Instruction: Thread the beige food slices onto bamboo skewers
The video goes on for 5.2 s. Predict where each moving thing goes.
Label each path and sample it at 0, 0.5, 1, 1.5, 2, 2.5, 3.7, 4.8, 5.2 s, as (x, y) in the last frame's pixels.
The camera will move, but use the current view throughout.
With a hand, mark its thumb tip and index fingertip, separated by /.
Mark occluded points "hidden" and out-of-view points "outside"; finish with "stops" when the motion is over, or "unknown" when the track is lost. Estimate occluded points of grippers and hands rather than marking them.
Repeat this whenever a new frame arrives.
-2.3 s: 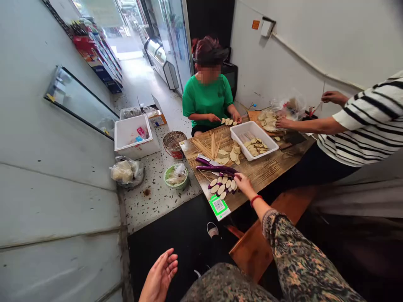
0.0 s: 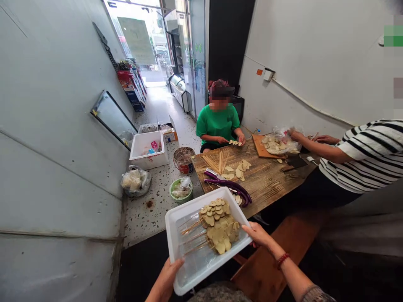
white plastic tray of skewered slices: (208, 237) (201, 205) (203, 195) (202, 193) (203, 193) (204, 196) (213, 185) (209, 212) (207, 213)
bundle of bamboo skewers: (217, 161) (217, 161) (215, 159) (215, 161) (213, 163) (210, 163) (243, 164) (173, 226) (181, 227)
left hand: (186, 259)/(190, 253) (186, 233)/(188, 230) (186, 226)/(187, 227) (187, 220)/(188, 220) (188, 220)/(188, 219) (188, 221)/(187, 220) (193, 209)/(195, 206) (187, 235)/(189, 227) (186, 239)/(186, 231)
right hand: (242, 227)/(244, 234) (224, 173)/(225, 172) (213, 161)/(220, 158) (218, 166)/(218, 164) (218, 170)/(219, 168) (216, 170)/(218, 169) (244, 179)/(243, 183) (203, 216)/(201, 218) (206, 229)/(201, 214)

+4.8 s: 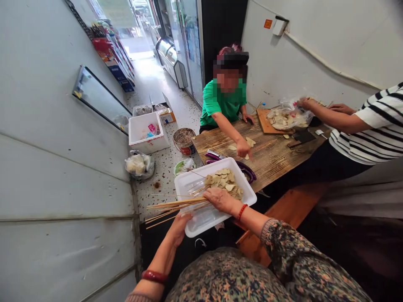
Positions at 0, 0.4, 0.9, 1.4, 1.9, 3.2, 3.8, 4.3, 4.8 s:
white plastic tray of skewered slices: (215, 195) (208, 197) (201, 205) (185, 251) outside hidden hidden hidden hidden
bundle of bamboo skewers: (179, 208) (188, 208) (190, 215) (176, 268) outside hidden hidden hidden hidden
left hand: (194, 216)/(196, 208) (194, 219)/(193, 212) (188, 231)/(187, 223) (170, 294)/(167, 277) outside unknown
right hand: (208, 197)/(206, 199) (213, 209)/(206, 195) (267, 190)/(264, 183) (247, 226)/(244, 221) outside unknown

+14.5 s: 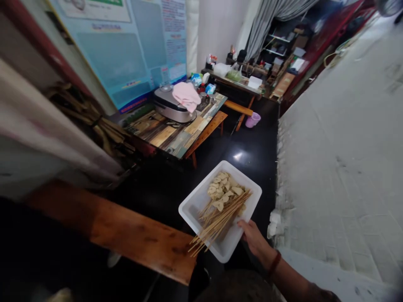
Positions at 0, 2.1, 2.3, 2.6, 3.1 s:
white plastic tray of skewered slices: (220, 210) (300, 90) (299, 86) (295, 80) (286, 73)
bundle of bamboo skewers: (220, 222) (298, 92) (297, 87) (295, 81) (287, 74)
clear plastic bag of beige slices: hidden (282, 71) (284, 66) (284, 63) (285, 57)
right hand: (238, 223)/(237, 222) (302, 91)/(300, 94) (301, 86)/(300, 89) (299, 80)/(298, 82) (290, 73)/(289, 75)

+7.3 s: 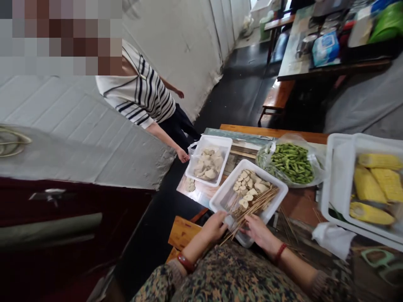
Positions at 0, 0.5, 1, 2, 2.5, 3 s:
bundle of bamboo skewers: (250, 214) (251, 204) (251, 211) (258, 211) (252, 216) (248, 212)
left hand: (227, 225)/(230, 215) (236, 234)/(238, 213) unknown
right hand: (243, 213)/(242, 214) (241, 205)/(239, 208) (235, 222)/(233, 224) (243, 241)/(234, 228) (257, 207)/(251, 210) (259, 201)/(258, 196)

